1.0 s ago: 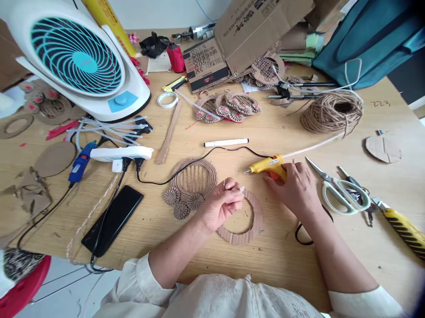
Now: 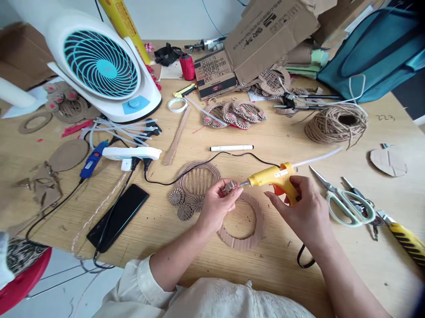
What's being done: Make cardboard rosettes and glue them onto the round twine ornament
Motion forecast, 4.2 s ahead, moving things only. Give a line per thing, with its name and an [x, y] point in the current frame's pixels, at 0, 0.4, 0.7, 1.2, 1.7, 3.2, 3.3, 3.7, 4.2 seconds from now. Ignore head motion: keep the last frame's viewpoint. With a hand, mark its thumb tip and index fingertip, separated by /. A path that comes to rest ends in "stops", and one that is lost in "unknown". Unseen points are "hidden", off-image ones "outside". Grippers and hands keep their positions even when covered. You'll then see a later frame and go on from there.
yellow hot glue gun: [276, 178] [275, 178] [275, 178] [276, 177] [288, 173] [263, 194] [263, 194] [259, 195] [277, 185]
small corrugated cardboard rosette piece: [230, 186] [230, 186] [230, 187] [230, 187] [234, 189] hidden hidden hidden [236, 195]
left hand: [246, 189]/[238, 188] [245, 188]/[238, 188] [246, 189]/[239, 190] [245, 190]/[236, 193] [242, 186]/[239, 189] [253, 200]/[247, 200] unknown
right hand: [266, 193]/[286, 183] [265, 194]/[287, 184] [265, 194]/[286, 184] [265, 194]/[286, 185] [274, 189]/[297, 181] [256, 209]/[264, 210] [259, 207]/[265, 210] [259, 206]/[269, 212] [267, 206]/[290, 209]

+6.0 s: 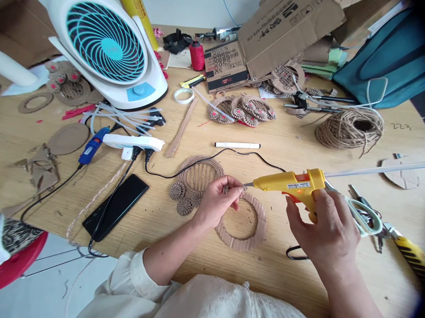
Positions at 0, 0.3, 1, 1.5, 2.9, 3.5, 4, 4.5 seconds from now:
yellow hot glue gun: [296, 185] [296, 185] [296, 186] [303, 184] [283, 171] stops
small corrugated cardboard rosette piece: [230, 188] [228, 188] [228, 186] [232, 189] [246, 198] [258, 196] [262, 201] [261, 202]
left hand: [246, 189]/[241, 190] [245, 187]/[240, 189] [244, 186]/[240, 187] [247, 191]/[243, 191] [259, 200]/[248, 194] [253, 192]/[252, 192] [253, 195]/[250, 193] [258, 197]/[257, 199]
right hand: [290, 199]/[303, 193] [291, 200]/[304, 195] [295, 200]/[306, 194] [295, 199]/[309, 196] [257, 203]/[256, 199] [270, 200]/[271, 201] [275, 203]/[277, 204] [274, 203]/[270, 203]

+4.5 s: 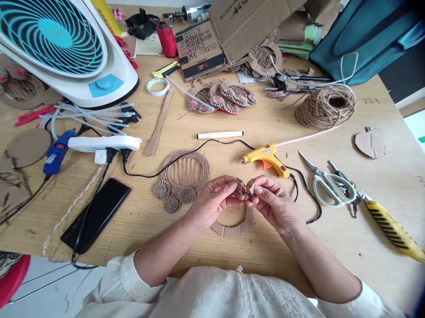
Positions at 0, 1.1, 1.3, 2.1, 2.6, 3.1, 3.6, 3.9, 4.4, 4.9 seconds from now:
small corrugated cardboard rosette piece: [244, 189] [243, 208] [244, 209] [244, 213] [243, 209] [244, 207] [245, 205] [246, 202] [245, 201] [243, 193]
left hand: [240, 185]/[241, 186] [240, 204]/[234, 211] [240, 205]/[234, 211] [240, 208]/[233, 213] [240, 207]/[233, 210] [237, 204]/[240, 206] [242, 205]/[243, 209] [242, 203]/[243, 207] [242, 207]/[245, 207] [243, 198]/[242, 198]
right hand: [256, 188]/[253, 188] [245, 206]/[246, 210] [243, 207]/[244, 210] [243, 211]/[245, 213] [244, 204]/[244, 209] [246, 203]/[248, 201] [246, 201]/[250, 197] [249, 198]/[250, 195] [250, 197]/[251, 194] [257, 187]/[251, 184]

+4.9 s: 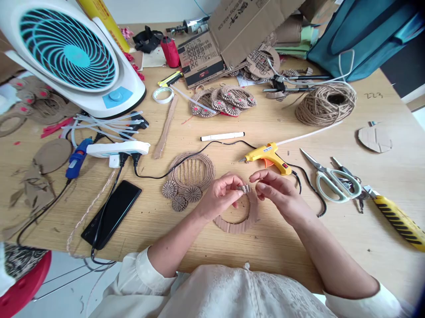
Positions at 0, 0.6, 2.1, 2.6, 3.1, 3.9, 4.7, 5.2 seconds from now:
left hand: [245, 194]/[245, 194] [241, 188]/[240, 185] [247, 191]/[247, 194] [243, 195]/[244, 199] [243, 194]/[246, 199] [248, 195]/[245, 198] [248, 195]/[245, 197] [253, 195]/[248, 198]
right hand: [258, 183]/[252, 180] [267, 182]/[269, 193] [251, 191]/[250, 190] [246, 195]/[249, 193] [245, 196]/[250, 196] [248, 194]/[251, 195] stops

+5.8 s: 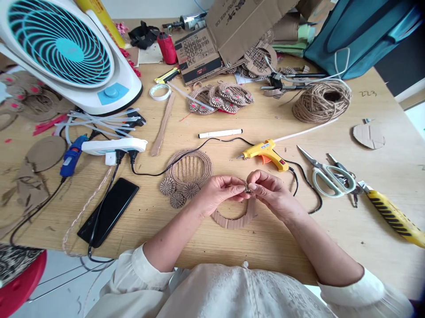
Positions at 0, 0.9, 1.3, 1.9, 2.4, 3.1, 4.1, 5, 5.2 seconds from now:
right hand: [250, 186]/[252, 188] [248, 186]/[252, 192] [249, 190]/[249, 186] [248, 190]/[248, 188] [246, 190]/[248, 188] [248, 187]/[248, 184] stops

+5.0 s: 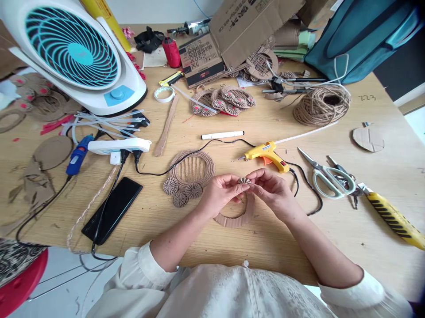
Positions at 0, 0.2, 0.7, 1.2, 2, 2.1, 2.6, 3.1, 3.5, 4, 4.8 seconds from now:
small corrugated cardboard rosette piece: [244, 181] [244, 182] [236, 176] [215, 213] [234, 218] [233, 218] [233, 218] [233, 223] [232, 221] [234, 219] [230, 206]
flat cardboard ring: [232, 202] [232, 202] [232, 202] [246, 182] [259, 180] stops
left hand: [251, 186]/[247, 187] [251, 187]/[247, 187] [240, 182]/[238, 178] [221, 217]/[216, 212] [229, 219]/[233, 216] [227, 216]/[232, 217] [229, 215]/[232, 217] [229, 224]/[232, 225] [229, 226]/[232, 227] [228, 228]/[236, 223] [226, 213]/[230, 210]
right hand: [250, 185]/[248, 181] [249, 186]/[249, 182] [248, 192]/[244, 180] [256, 209]/[252, 203] [243, 218]/[238, 220] [242, 217]/[237, 220] [241, 217]/[235, 218] [240, 222]/[236, 222] [238, 224]/[235, 222] [240, 221]/[236, 224] [264, 166]/[276, 154]

